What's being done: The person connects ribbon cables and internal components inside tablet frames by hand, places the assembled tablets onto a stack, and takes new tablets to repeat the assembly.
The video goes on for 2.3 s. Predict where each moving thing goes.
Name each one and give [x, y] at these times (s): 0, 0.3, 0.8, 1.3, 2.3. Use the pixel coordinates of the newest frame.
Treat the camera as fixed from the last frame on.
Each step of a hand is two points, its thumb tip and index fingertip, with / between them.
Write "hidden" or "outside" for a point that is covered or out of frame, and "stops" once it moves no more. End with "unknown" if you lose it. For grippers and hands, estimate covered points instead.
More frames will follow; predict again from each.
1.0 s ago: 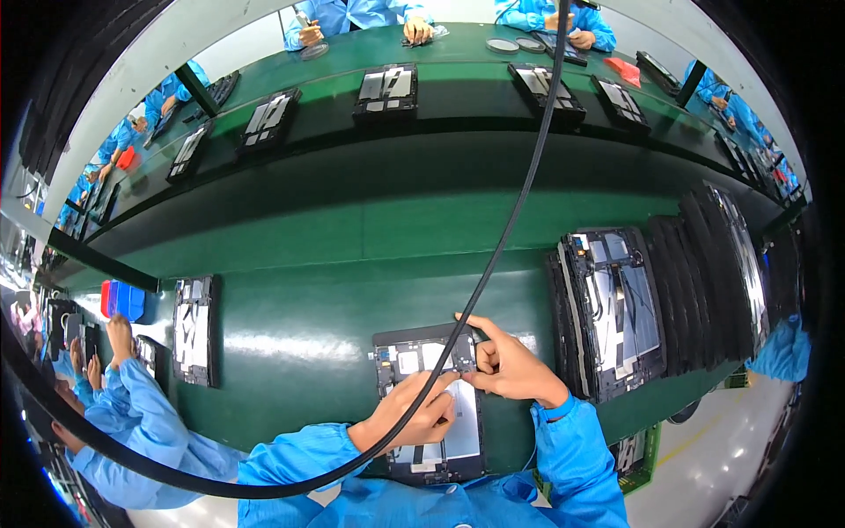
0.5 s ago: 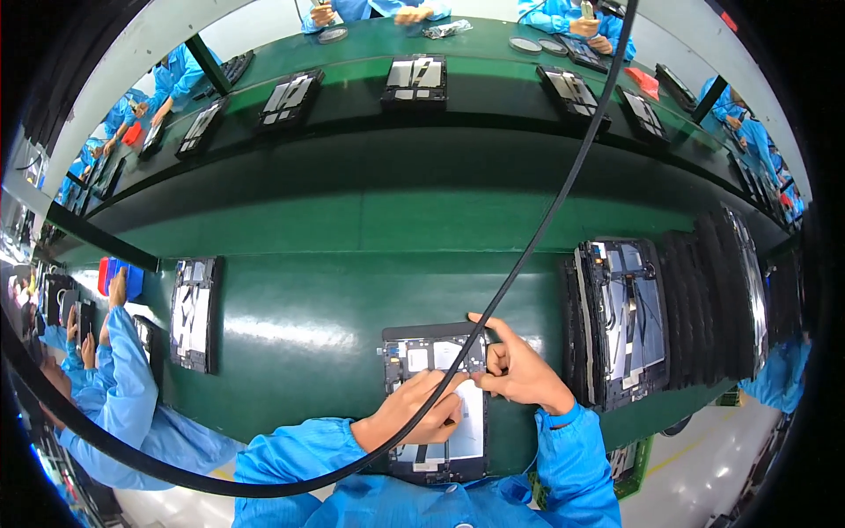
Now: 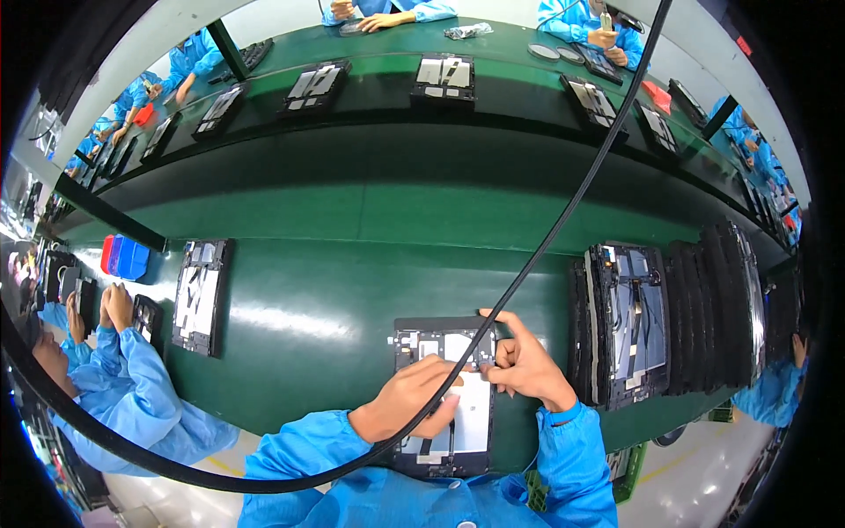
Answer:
left hand: [450, 401]/[454, 392] [390, 397]/[398, 378] [383, 439]/[399, 422] [385, 447]/[403, 429] [387, 424]/[399, 407]
right hand: [482, 376]/[482, 314] [486, 358]/[489, 302] [421, 407]/[420, 401] [425, 403]/[421, 399] [418, 390]/[417, 385]

